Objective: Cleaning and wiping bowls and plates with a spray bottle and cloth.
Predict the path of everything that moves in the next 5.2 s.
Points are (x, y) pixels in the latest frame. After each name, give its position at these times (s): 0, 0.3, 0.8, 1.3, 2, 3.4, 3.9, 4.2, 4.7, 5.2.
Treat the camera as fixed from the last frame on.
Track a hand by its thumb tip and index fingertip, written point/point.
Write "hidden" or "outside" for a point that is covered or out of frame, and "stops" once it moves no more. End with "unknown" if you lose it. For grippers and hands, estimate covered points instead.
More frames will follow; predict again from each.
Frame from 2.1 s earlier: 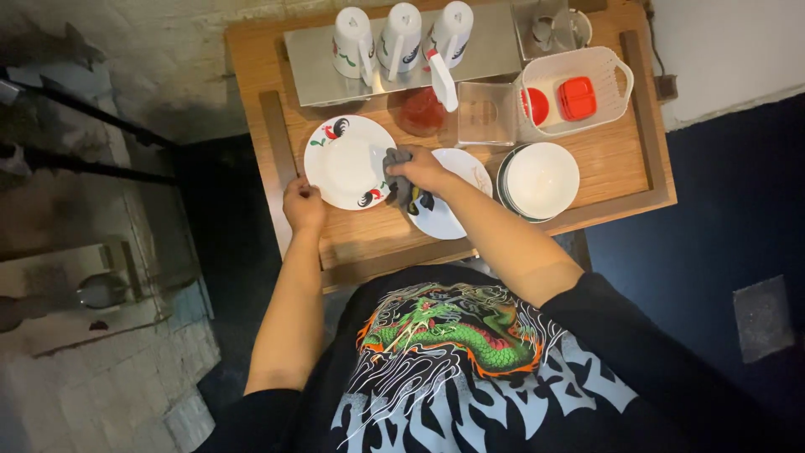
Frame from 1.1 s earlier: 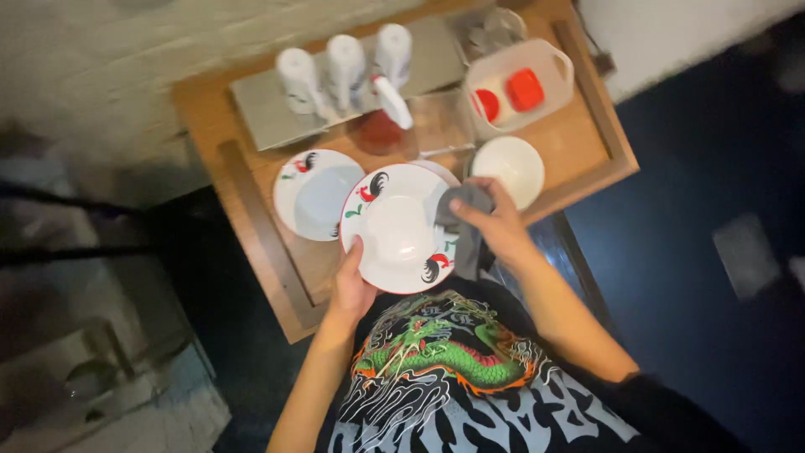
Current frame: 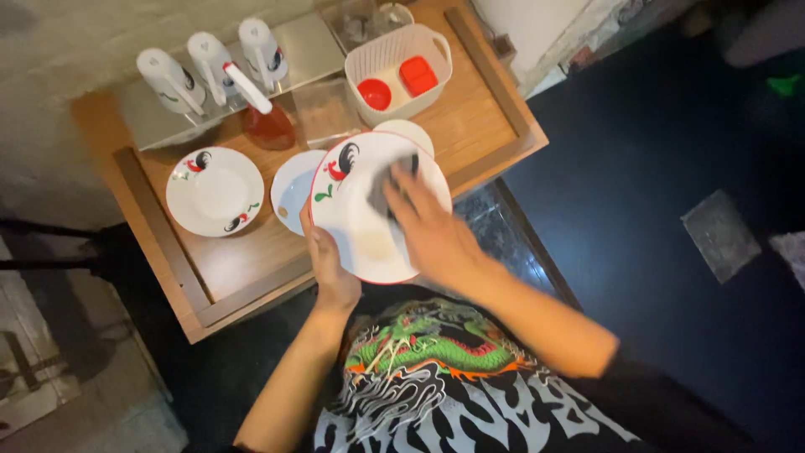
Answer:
white rooster plate with red rim: (379, 208) (466, 235) (492, 258) (470, 261) (297, 211) (225, 184) (315, 217) (320, 208) (313, 198) (319, 198)
gray and yellow cloth: (394, 189) (450, 186) (450, 262) (441, 224) (388, 217) (340, 219) (363, 262) (368, 250) (363, 240) (368, 241)
left hand: (310, 228)/(324, 187) (404, 256)/(400, 211) (424, 277)/(410, 236) (418, 293)/(399, 255) (231, 240)/(246, 208) (198, 184)/(187, 186) (279, 229)/(282, 232) (288, 223)/(284, 229) (284, 211)/(274, 221) (290, 210)/(277, 219)
right hand: (413, 222)/(387, 174) (453, 232)/(452, 181) (481, 286)/(449, 255) (455, 260)/(427, 224) (396, 212)/(386, 175) (353, 184)/(338, 191) (351, 235)/(354, 237) (355, 224)/(358, 230) (349, 213)/(355, 219) (351, 215)/(363, 223)

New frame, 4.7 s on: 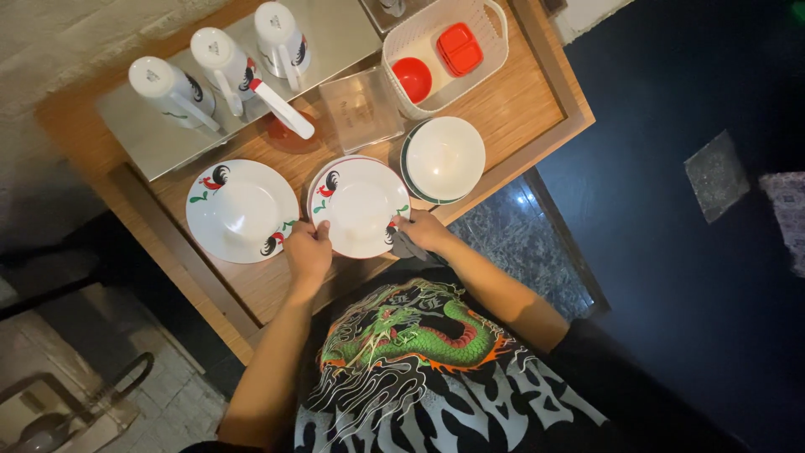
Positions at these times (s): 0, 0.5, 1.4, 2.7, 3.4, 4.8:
white rooster plate with red rim: (360, 208) (366, 206) (374, 196) (372, 189) stops
white rooster plate with red rim: (243, 211) (243, 211) (262, 204) (279, 295) (360, 291) (532, 387)
gray and yellow cloth: (407, 244) (413, 246) (389, 260) (293, 314) (340, 275) (522, 394)
left hand: (326, 221)/(316, 232) (331, 218)/(317, 228) (240, 225)/(223, 228) (213, 320)/(235, 279) (295, 301)/(305, 256) (482, 442)/(449, 364)
right hand: (393, 217)/(396, 219) (395, 219)/(405, 223) (365, 228)/(382, 240) (268, 340)/(234, 331) (328, 299)/(309, 259) (512, 403)/(507, 397)

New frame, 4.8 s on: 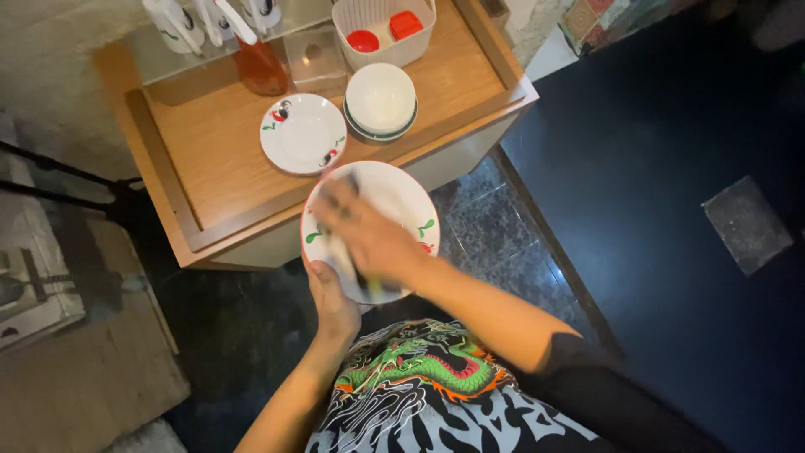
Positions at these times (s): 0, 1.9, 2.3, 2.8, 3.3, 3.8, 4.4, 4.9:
white rooster plate with red rim: (370, 232) (196, 147) (184, 125) (297, 99) (225, 133) (240, 166) (167, 157) (139, 148)
gray and yellow cloth: (352, 226) (95, 49) (216, 100) (286, 19) (274, 78) (231, 68) (216, 119) (198, 121)
left hand: (310, 265)/(314, 225) (217, 130)/(232, 115) (220, 101)/(235, 85) (253, 118)/(264, 102) (254, 155)/(255, 139) (286, 184)/(288, 171) (205, 126)/(209, 114) (156, 114)/(165, 106)
right hand: (352, 246)/(324, 208) (102, 94)/(81, 61) (204, 63)/(202, 60) outside (290, 118)/(270, 98) (209, 58)/(194, 53) (197, 113)/(182, 103) (184, 105)/(178, 101)

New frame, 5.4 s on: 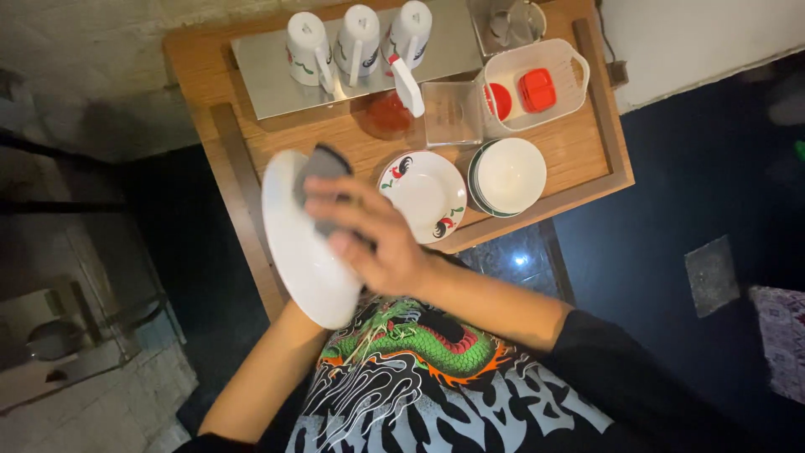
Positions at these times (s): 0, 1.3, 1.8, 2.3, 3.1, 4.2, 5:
white rooster plate with red rim: (311, 240) (365, 239) (433, 228) (381, 227) (434, 239) (389, 218) (385, 214)
gray and yellow cloth: (327, 189) (436, 203) (547, 180) (516, 240) (542, 256) (484, 275) (566, 215)
left hand: (357, 232)/(353, 196) (436, 217)/(414, 180) (464, 213)/(457, 188) (435, 231)/(438, 209) (425, 226)/(410, 238) (378, 218)/(375, 232) (386, 218)/(376, 232)
right hand: (338, 225)/(319, 194) (435, 200)/(422, 171) (522, 151)/(503, 123) (526, 288)/(526, 283) (490, 225)/(459, 222) (464, 247)/(457, 254) (581, 181)/(557, 183)

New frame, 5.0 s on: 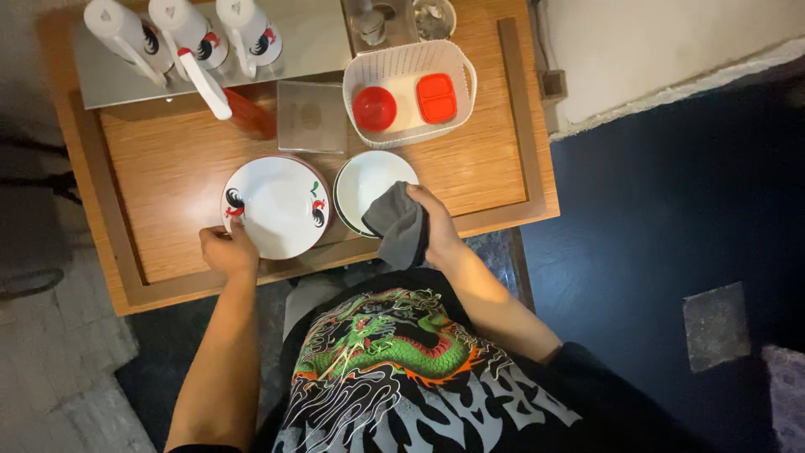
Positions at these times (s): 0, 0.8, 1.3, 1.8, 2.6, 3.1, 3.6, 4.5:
white rooster plate with red rim: (275, 208) (285, 188) (285, 188) (285, 188) hidden hidden hidden hidden
gray and yellow cloth: (398, 225) (230, 236) (154, 229) hidden hidden hidden hidden hidden
left hand: (237, 215)/(225, 230) (253, 240)/(231, 193) (182, 234)/(124, 206) (254, 333)/(272, 277) (540, 362)/(553, 346) (639, 397)/(645, 389) (644, 425)/(636, 424) outside
right hand: (412, 187)/(392, 187) (236, 211)/(232, 195) (184, 244)/(189, 239) (300, 287)/(316, 255) (504, 348)/(529, 321) (659, 422)/(662, 402) (652, 438)/(652, 426) outside

